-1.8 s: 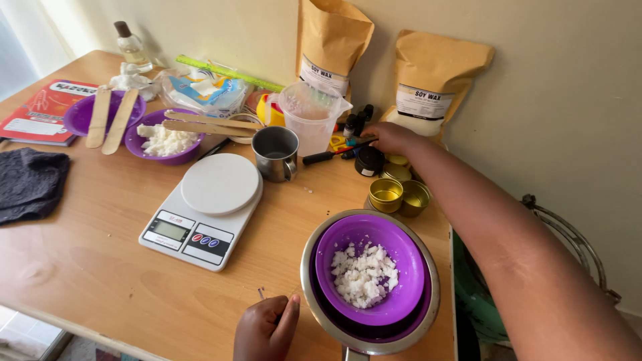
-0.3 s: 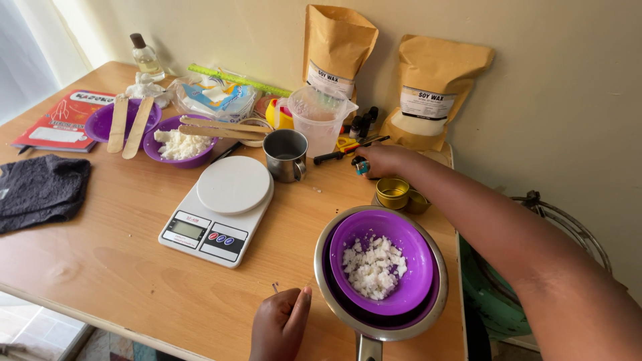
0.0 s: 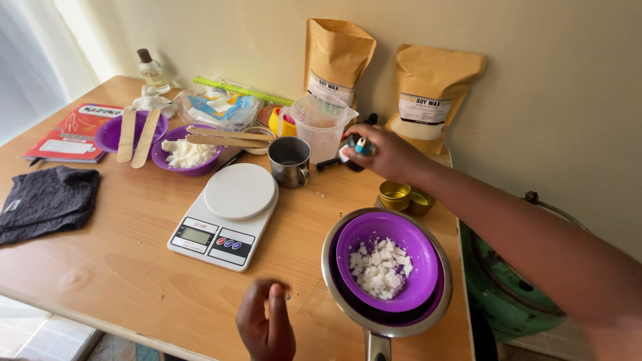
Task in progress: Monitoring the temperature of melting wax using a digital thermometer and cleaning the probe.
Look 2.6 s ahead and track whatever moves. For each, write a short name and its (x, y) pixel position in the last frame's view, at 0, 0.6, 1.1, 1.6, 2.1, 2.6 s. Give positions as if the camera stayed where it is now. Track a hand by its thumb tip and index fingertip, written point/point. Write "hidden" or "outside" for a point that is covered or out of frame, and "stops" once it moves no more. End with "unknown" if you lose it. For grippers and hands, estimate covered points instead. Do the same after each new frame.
blue lighter: (362, 147) (354, 169) (352, 169) (364, 138) (388, 117) (384, 142)
black candle tin: (353, 158) (335, 186) (337, 178) (324, 172) (313, 168) (329, 189)
left hand: (273, 286)/(289, 290) (311, 163)/(324, 179) (324, 150)/(336, 165) (327, 141)/(330, 150) (301, 148)/(309, 164) (341, 176)/(330, 182)
right hand: (344, 152)/(344, 139) (330, 165)/(323, 169) (335, 158)/(341, 162) (350, 129)/(339, 141) (376, 116)/(372, 115) (382, 141)/(384, 138)

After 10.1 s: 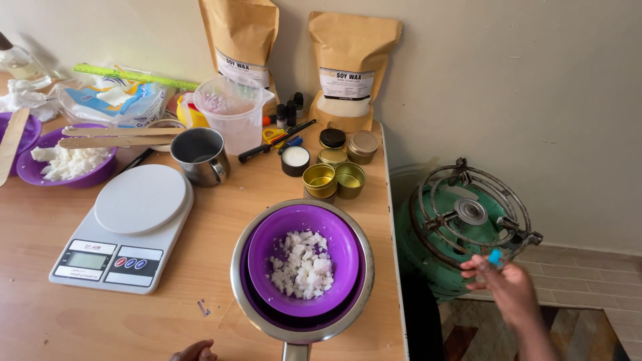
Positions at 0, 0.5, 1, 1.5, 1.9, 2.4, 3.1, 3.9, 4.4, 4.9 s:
blue lighter: (495, 260) (477, 200) hidden hidden hidden hidden hidden hidden (425, 308) (339, 351)
left hand: (207, 349)/(212, 342) (204, 346)/(213, 339) (204, 350)/(212, 340) (203, 350)/(213, 344) (203, 348)/(212, 339) (202, 351)/(212, 343) (201, 347)/(213, 340) (199, 360)/(208, 352) (201, 357)/(212, 348) unknown
right hand: (481, 263)/(472, 262) (472, 204)/(477, 203) (460, 198)/(482, 223) (506, 195)/(521, 228) (470, 197)/(495, 219) (506, 187)/(525, 221) (495, 181)/(515, 208) unknown

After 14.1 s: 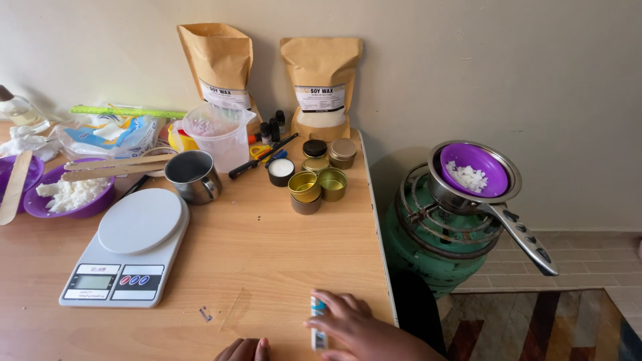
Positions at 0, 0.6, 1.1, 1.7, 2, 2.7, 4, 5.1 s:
blue lighter: (319, 322) (243, 238) stops
digital probe thermometer: (243, 168) (243, 168) (251, 168) (261, 166) (348, 213) (479, 249) (503, 242) (522, 238)
black probe cover with red clip: (279, 146) (279, 146) (279, 146) (247, 124) (280, 187) (439, 221) (417, 209) (441, 215)
left hand: (260, 337)/(264, 354) (241, 212)/(238, 213) (249, 179)/(245, 173) (271, 172)/(255, 171) (348, 218)/(343, 212) (424, 201)/(449, 216) (405, 191)/(421, 206) (449, 201)/(459, 187)
right hand: (324, 348)/(307, 326) (255, 247)/(250, 245) (262, 239)/(258, 237) (271, 231)/(266, 223) (344, 230)/(329, 231) (474, 248)/(477, 242) (512, 242)/(503, 234) (529, 245)/(524, 235)

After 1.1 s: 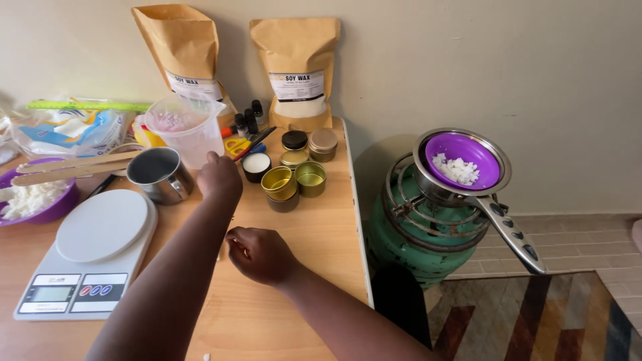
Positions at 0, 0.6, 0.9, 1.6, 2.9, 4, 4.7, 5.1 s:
digital probe thermometer: (221, 166) (229, 166) (321, 217) (463, 251) (489, 244) (508, 240) (503, 257) (377, 265)
black probe cover with red clip: (256, 142) (209, 121) (246, 190) (423, 220) (402, 206) (426, 213) (366, 245) (246, 262)
left hand: (226, 176)/(222, 170) (239, 173)/(222, 172) (319, 223)/(316, 216) (407, 200)/(432, 215) (388, 187)/(405, 203) (433, 199)/(444, 183) (370, 212)/(375, 216) (241, 289)/(250, 253)
right hand: (232, 246)/(228, 243) (239, 237)/(235, 229) (319, 234)/(303, 234) (457, 252)/(460, 245) (497, 245)/(489, 235) (516, 248)/(511, 235) (513, 266)/(503, 252) (387, 269)/(376, 256)

